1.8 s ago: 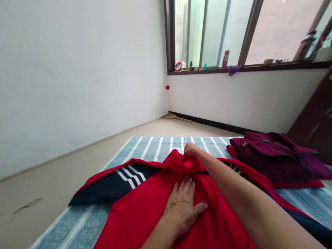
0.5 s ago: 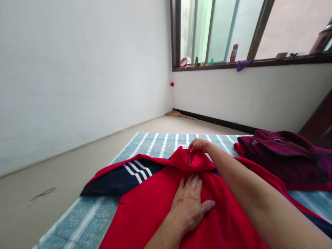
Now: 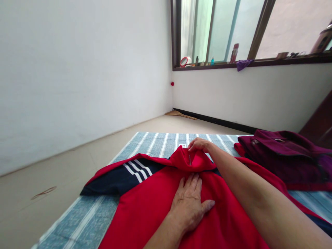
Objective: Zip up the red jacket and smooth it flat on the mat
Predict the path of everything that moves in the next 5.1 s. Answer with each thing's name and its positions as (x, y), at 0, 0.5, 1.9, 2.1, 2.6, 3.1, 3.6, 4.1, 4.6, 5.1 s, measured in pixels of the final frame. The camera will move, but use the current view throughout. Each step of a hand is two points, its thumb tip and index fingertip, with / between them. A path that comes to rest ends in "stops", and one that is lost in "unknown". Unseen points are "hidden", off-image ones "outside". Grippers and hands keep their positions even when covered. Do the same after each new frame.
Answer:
right hand: (186, 148)/(187, 150) (186, 148)/(187, 150) (184, 147)/(185, 148) (183, 147)/(185, 148) (183, 148)/(184, 148) (183, 149)/(185, 149) (183, 148)/(185, 148) (188, 144)/(190, 143) (200, 161)/(200, 164) (197, 164)/(196, 167)

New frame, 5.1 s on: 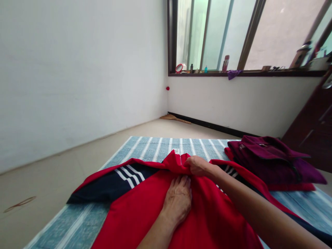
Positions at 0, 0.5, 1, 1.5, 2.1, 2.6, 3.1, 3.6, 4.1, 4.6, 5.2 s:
red jacket with navy striped sleeves: (176, 209) (177, 209) (177, 210) (176, 211) (174, 212) (174, 212) (176, 214) (176, 216) (179, 227) (179, 237) outside
left hand: (189, 188)/(191, 178) (188, 189)/(190, 178) (189, 189)/(192, 179) (190, 189)/(192, 179) (197, 191)/(192, 177) (198, 190)/(192, 177) (198, 190)/(192, 177) (198, 189)/(191, 176) (196, 187)/(191, 175) (197, 186)/(192, 174) (202, 188)/(193, 173)
right hand: (190, 169)/(189, 172) (182, 162)/(183, 163) (180, 159)/(181, 154) (180, 158)/(182, 157) (180, 158)/(182, 157) (180, 156)/(182, 155) (207, 181)/(209, 183) (221, 185)/(218, 187) (254, 205)/(258, 213) outside outside

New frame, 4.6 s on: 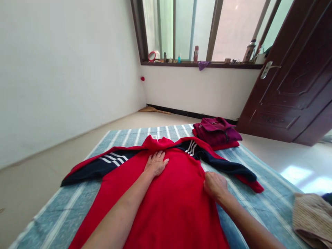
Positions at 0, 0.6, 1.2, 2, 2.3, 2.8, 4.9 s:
red jacket with navy striped sleeves: (156, 190) (157, 203) (160, 205) (160, 199) (162, 201) (162, 205) (160, 208)
left hand: (168, 159)/(165, 153) (171, 159)/(166, 152) (169, 157)/(166, 152) (168, 159)/(166, 153) (169, 159)/(166, 153) (170, 165)/(169, 160) (184, 189)/(176, 175)
right hand: (209, 180)/(206, 182) (211, 214)/(212, 194) (237, 231)/(230, 221) (223, 217)/(230, 225) (222, 218)/(220, 218) (227, 247)/(228, 211) (201, 166)/(200, 169)

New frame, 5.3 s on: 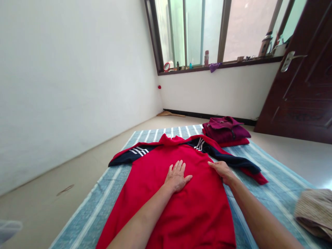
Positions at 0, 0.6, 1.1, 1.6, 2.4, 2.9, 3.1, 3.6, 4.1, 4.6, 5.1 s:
red jacket with navy striped sleeves: (171, 187) (173, 190) (174, 192) (173, 196) (173, 196) (173, 196) (173, 197) (171, 201) (173, 201) (172, 202) (169, 204)
left hand: (191, 176)/(185, 164) (196, 183)/(190, 171) (200, 185)/(190, 171) (186, 178)/(182, 168) (169, 189)/(165, 177) (120, 207)/(116, 206) (122, 216)/(119, 221) (115, 220)/(115, 221) outside/(120, 239) outside outside

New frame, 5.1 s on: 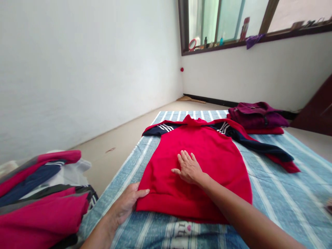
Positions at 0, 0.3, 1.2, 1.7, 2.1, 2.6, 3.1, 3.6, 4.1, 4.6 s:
red jacket with navy striped sleeves: (193, 163) (192, 161) (194, 161) (195, 163) (202, 149) (206, 144) (207, 144) (196, 145) (194, 160) (193, 160)
left hand: (153, 190)/(157, 185) (154, 188)/(158, 184) (155, 186)/(157, 184) (155, 175)/(156, 170) (168, 144)/(170, 140) (180, 121)/(182, 120) (175, 120)/(177, 118) (156, 158)/(159, 154) (154, 195)/(151, 193) (153, 189)/(149, 195)
right hand: (172, 169)/(179, 155) (169, 173)/(176, 157) (174, 213)/(180, 184) (189, 209)/(182, 190) unknown

